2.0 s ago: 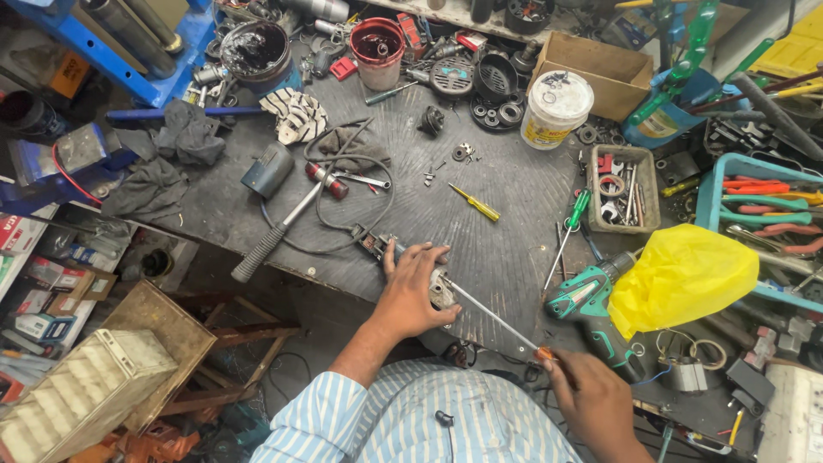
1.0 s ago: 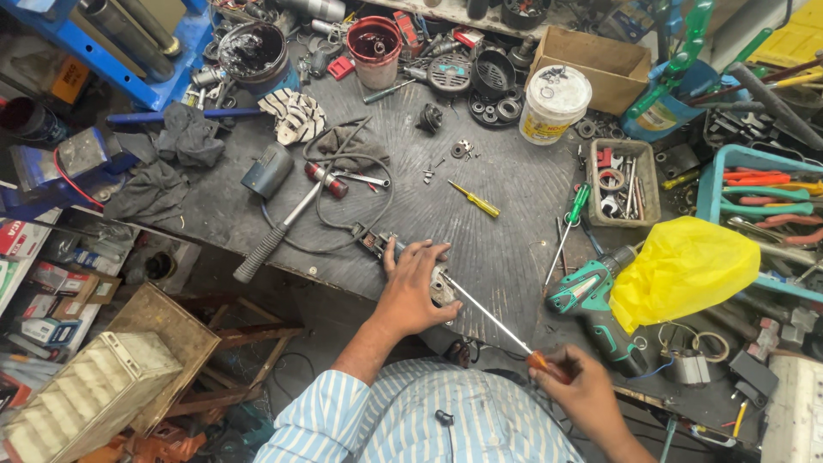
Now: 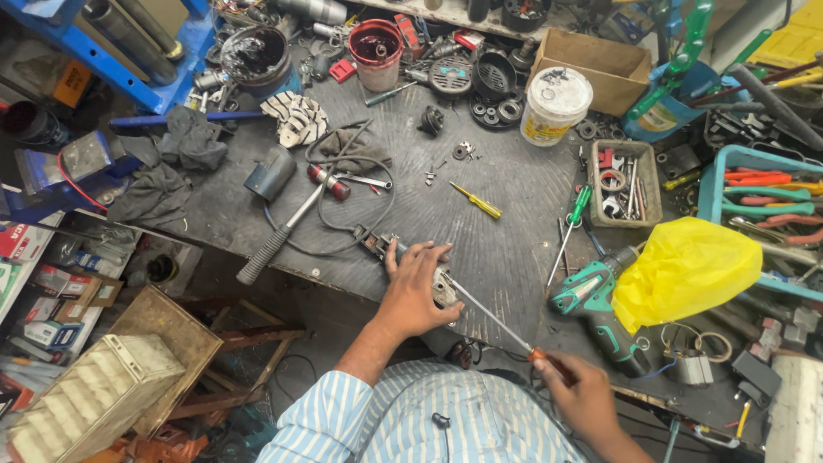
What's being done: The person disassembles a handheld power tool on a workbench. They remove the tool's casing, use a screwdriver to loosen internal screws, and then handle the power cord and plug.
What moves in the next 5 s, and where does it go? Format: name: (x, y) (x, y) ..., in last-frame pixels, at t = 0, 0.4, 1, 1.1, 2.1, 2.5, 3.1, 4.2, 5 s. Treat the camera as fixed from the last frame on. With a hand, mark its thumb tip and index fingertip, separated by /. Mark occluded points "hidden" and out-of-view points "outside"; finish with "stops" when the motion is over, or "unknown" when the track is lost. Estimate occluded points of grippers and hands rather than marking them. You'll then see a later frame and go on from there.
right hand: (535, 369)/(537, 360) (543, 371)/(556, 356) (536, 368)/(542, 358) (541, 364)/(553, 347) (530, 360)/(526, 360) (539, 365)/(549, 351) (543, 367)/(542, 362) (530, 369)/(539, 348) (530, 360)/(541, 344)

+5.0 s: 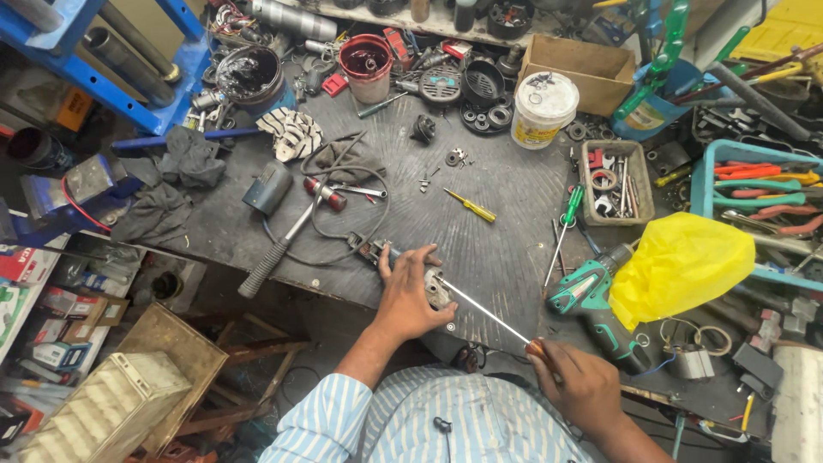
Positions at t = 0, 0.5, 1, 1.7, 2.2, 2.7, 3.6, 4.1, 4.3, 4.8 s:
long orange-handled screwdriver: (507, 328) (506, 327) (504, 325) (526, 319) (508, 329) (490, 349) (493, 356) (490, 355) (492, 350) (493, 347)
small metal screw: hidden hidden hidden hidden hidden (413, 240) (414, 313) (412, 308) (420, 299) (424, 293)
left hand: (453, 308)/(433, 247) (456, 312)/(430, 237) (452, 308)/(426, 241) (427, 189)/(426, 180) (436, 180)/(431, 172) (410, 245)/(410, 234) (419, 319)/(426, 314) (416, 314)/(423, 308) (423, 306)/(431, 302) (421, 298)/(427, 298)
right hand: (533, 360)/(544, 344) (530, 355)/(538, 351) (530, 351)/(535, 339) (548, 349)/(541, 351) (527, 372)/(520, 368) (507, 387)/(510, 375) (528, 388)/(534, 368) (522, 385)/(526, 368) (524, 384)/(531, 366) (518, 380)/(527, 363)

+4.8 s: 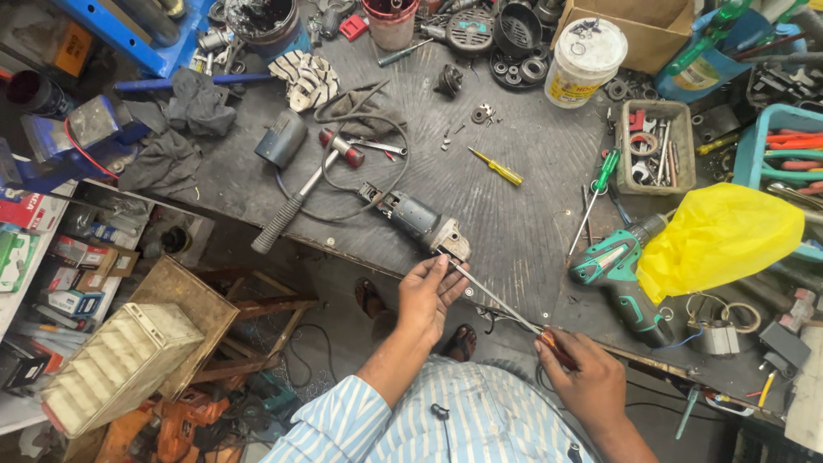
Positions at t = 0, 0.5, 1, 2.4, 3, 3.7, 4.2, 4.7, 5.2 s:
long orange-handled screwdriver: (514, 313) (514, 315) (509, 306) (518, 267) (518, 260) (518, 261) (514, 269) (507, 277) (505, 278)
corded angle grinder: (419, 220) (419, 220) (419, 220) (415, 209) (415, 208) (412, 206) stops
left hand: (441, 259)/(447, 261) (438, 256)/(445, 258) (448, 267)/(458, 268) (442, 245)/(449, 194) (442, 244)/(449, 194) (441, 241)/(448, 194) stops
right hand: (539, 346)/(550, 329) (534, 346)/(545, 328) (533, 342)/(543, 330) (547, 297)/(566, 284) (552, 289)/(566, 275) (553, 290)/(558, 268) (546, 298)/(557, 282) (537, 310)/(543, 301) (532, 310)/(534, 303)

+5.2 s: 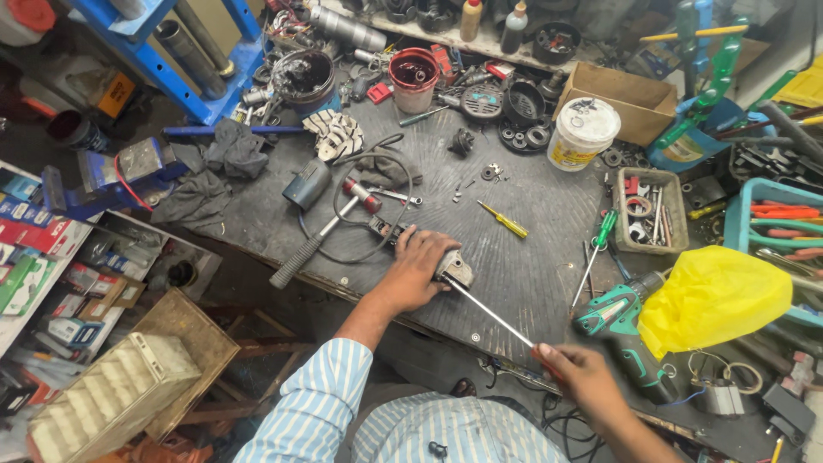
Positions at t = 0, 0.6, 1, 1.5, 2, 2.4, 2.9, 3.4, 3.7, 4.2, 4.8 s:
right hand: (539, 363)/(540, 356) (537, 356)/(536, 351) (542, 362)/(551, 350) (534, 369)/(535, 359) (534, 364)/(541, 344) (530, 366)/(533, 356) (535, 356)/(530, 366) (531, 360)/(541, 344) (532, 357)/(524, 360) (526, 360)/(533, 347) (529, 360)/(539, 346)

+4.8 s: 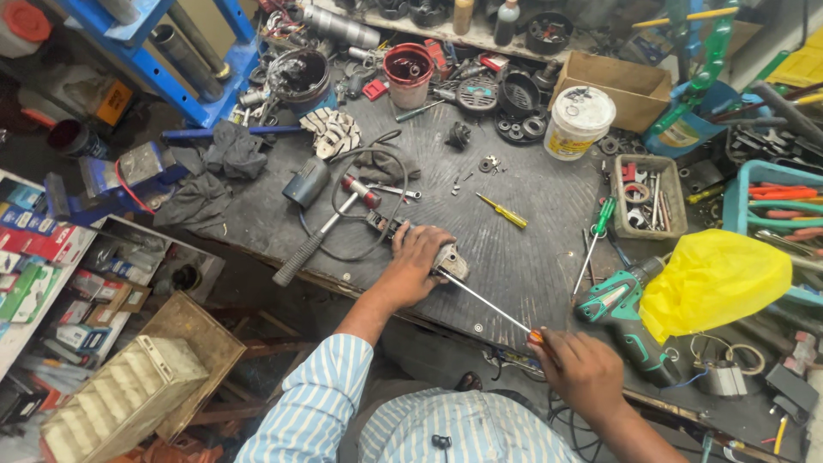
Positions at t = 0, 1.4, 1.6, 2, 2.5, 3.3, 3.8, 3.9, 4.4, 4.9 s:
long orange-handled screwdriver: (509, 318) (504, 319) (505, 324) (502, 324) (547, 335) (539, 326) (545, 318) (544, 316) (534, 315) (519, 329)
small metal screw: (467, 176) (467, 176) (467, 176) (467, 176) (467, 176) (467, 176) hidden hidden hidden (451, 273)
left hand: (440, 281)/(451, 238) (439, 280)/(450, 238) (437, 280)/(449, 238) (437, 283)/(448, 239) (432, 289)/(452, 241) (431, 292)/(461, 257) (476, 171)/(469, 170) (478, 172)/(469, 168) (445, 244)/(449, 234) (447, 273)/(455, 270)
right hand: (533, 348)/(543, 333) (527, 352)/(539, 337) (526, 351)/(531, 337) (527, 347)/(524, 345) (558, 365)/(557, 357) (545, 357)/(547, 351) (561, 351)/(558, 343) (561, 353)/(559, 345) (554, 344)/(553, 334) (543, 359)/(546, 347)

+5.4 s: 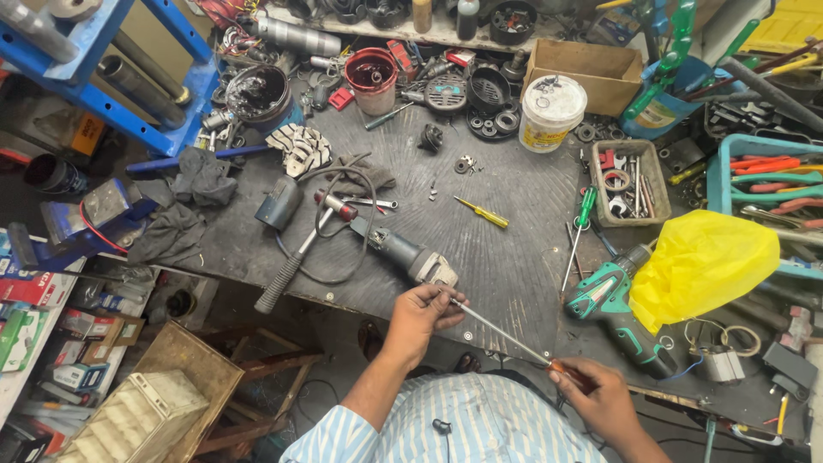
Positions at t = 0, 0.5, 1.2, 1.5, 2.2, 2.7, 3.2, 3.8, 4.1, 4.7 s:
long orange-handled screwdriver: (522, 346) (518, 324) (515, 322) (513, 322) (513, 311) stops
small metal screw: (449, 297) (454, 270) (449, 266) (447, 266) (443, 261) (442, 258) (442, 259) hidden hidden hidden
left hand: (446, 293)/(456, 294) (463, 283)/(474, 277) (460, 284)/(470, 277) (461, 284)/(469, 277) (454, 281)/(454, 285) (434, 266)/(427, 243) (441, 291)/(426, 244) (437, 302)/(426, 245) stops
right hand: (551, 374)/(551, 360) (543, 359)/(550, 346) (536, 354)/(544, 341) (536, 354)/(544, 342) (542, 337)/(541, 330) (535, 335)/(537, 336) (534, 335)/(539, 335) (536, 331)/(541, 329) (543, 340)/(555, 327) (533, 351)/(541, 335)

